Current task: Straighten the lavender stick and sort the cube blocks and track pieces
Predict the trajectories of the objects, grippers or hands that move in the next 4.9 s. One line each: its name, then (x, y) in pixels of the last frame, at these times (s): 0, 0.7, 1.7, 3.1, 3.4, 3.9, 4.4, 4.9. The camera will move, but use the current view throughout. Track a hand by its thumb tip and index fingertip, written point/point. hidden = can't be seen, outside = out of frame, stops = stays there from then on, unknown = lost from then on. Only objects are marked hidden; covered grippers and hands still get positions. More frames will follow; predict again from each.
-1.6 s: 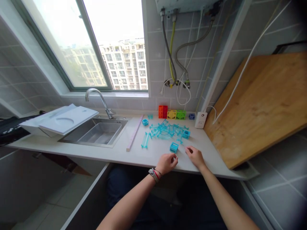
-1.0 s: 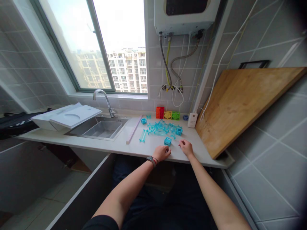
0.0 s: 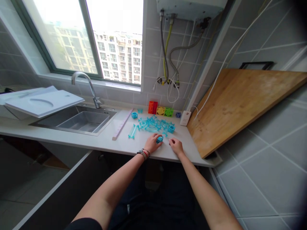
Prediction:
left hand: (162, 142)/(162, 136) (160, 139)/(160, 136) (161, 143)/(160, 136) (161, 143)/(160, 137) (159, 138)/(160, 137) (159, 138)/(159, 141) (160, 138)/(158, 145) (159, 142)/(159, 144)

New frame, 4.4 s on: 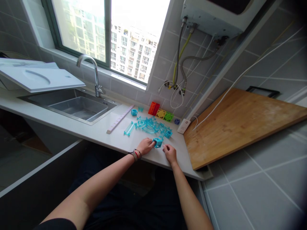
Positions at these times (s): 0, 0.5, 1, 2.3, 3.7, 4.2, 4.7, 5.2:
turquoise cube block: (157, 143) (156, 145) (157, 143) (158, 144) (155, 142) (156, 133) (146, 128) (144, 127)
turquoise cube block: (168, 134) (168, 134) (168, 134) (168, 134) (168, 134) (169, 134) (163, 128) (153, 127)
left hand: (156, 142)/(153, 148) (154, 145)/(154, 147) (153, 145)/(155, 142) (156, 147)/(154, 146) (152, 141)/(151, 137) (154, 131)/(154, 132) (146, 125)/(146, 129) (147, 127)/(147, 128)
right hand: (164, 145)/(163, 148) (161, 146)/(160, 145) (158, 149)/(160, 142) (159, 148)/(162, 141) (158, 148)/(160, 142) (170, 136)/(172, 132) (167, 127)/(166, 127) (155, 129)/(155, 129)

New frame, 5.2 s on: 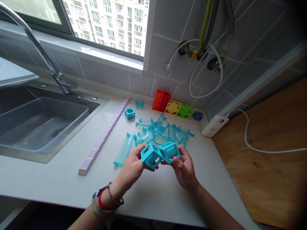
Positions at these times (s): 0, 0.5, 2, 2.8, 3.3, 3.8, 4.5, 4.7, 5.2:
turquoise cube block: (151, 157) (157, 166) (155, 161) (162, 160) (163, 160) (166, 162) (153, 104) (151, 104) (148, 107)
turquoise cube block: (169, 151) (166, 153) (169, 154) (170, 148) (171, 147) (169, 147) (152, 95) (151, 97) (147, 101)
left hand: (157, 158)/(157, 155) (164, 166)/(162, 158) (159, 159)/(161, 149) (161, 163)/(167, 165) (158, 163)/(163, 148) (166, 162)/(163, 138) (156, 105)/(149, 99) (154, 104)/(149, 100) (147, 98)/(143, 97)
right hand: (174, 159)/(173, 152) (171, 160)/(172, 152) (166, 169)/(169, 158) (173, 158)/(170, 140) (173, 156)/(166, 145) (172, 160)/(169, 139) (164, 161)/(162, 147) (162, 162)/(160, 150) (161, 165)/(157, 152)

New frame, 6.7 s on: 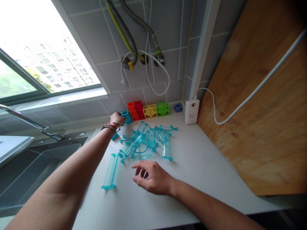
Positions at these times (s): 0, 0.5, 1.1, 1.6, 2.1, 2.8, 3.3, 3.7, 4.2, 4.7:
turquoise cube block: (115, 137) (115, 137) (115, 137) (115, 137) (114, 133) (123, 106) stops
right hand: (134, 181)/(130, 169) (134, 181)/(131, 169) (134, 183)/(130, 172) (134, 183)/(130, 172) (134, 182)/(131, 173) (134, 185)/(130, 174) (133, 186)/(129, 175) (132, 188)/(128, 176) (132, 187)/(128, 176) (132, 185)/(129, 174)

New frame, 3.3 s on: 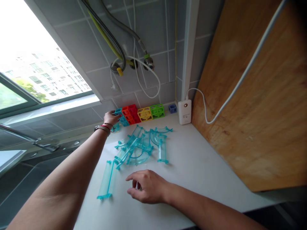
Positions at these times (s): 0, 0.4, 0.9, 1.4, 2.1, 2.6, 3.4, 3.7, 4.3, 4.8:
right hand: (129, 194)/(125, 182) (128, 196)/(124, 183) (128, 195)/(124, 183) (128, 193)/(125, 182) (129, 188)/(133, 187) (130, 182)/(130, 180) (133, 176)/(132, 177) stops

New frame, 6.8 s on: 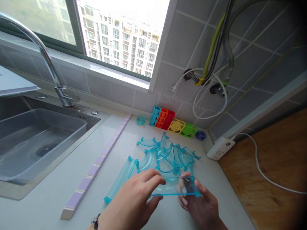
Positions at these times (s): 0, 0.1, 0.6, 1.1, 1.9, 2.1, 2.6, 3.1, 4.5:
straight translucent blue track: (170, 187) (171, 189) (173, 194) (170, 200) (172, 203) (169, 198) (166, 197) (172, 197) (187, 190)
straight translucent blue track: (121, 180) (121, 180) (121, 180) (121, 180) (121, 180) (121, 180) (126, 176) (124, 172) (148, 192)
left hand: (159, 199)/(165, 191) (163, 208)/(167, 194) (169, 210)/(172, 206) (176, 213)/(171, 209) outside/(175, 217) (172, 224)/(170, 212) (131, 180)/(124, 175) (125, 177)/(125, 155) (151, 176)/(154, 168)
right hand: (196, 181)/(183, 179) (197, 182)/(186, 180) (187, 190)/(176, 184) (172, 195)/(171, 206) (169, 192)/(167, 184) (168, 195)/(166, 186) (167, 197)/(163, 189) (171, 196)/(165, 185) (182, 186)/(176, 171)

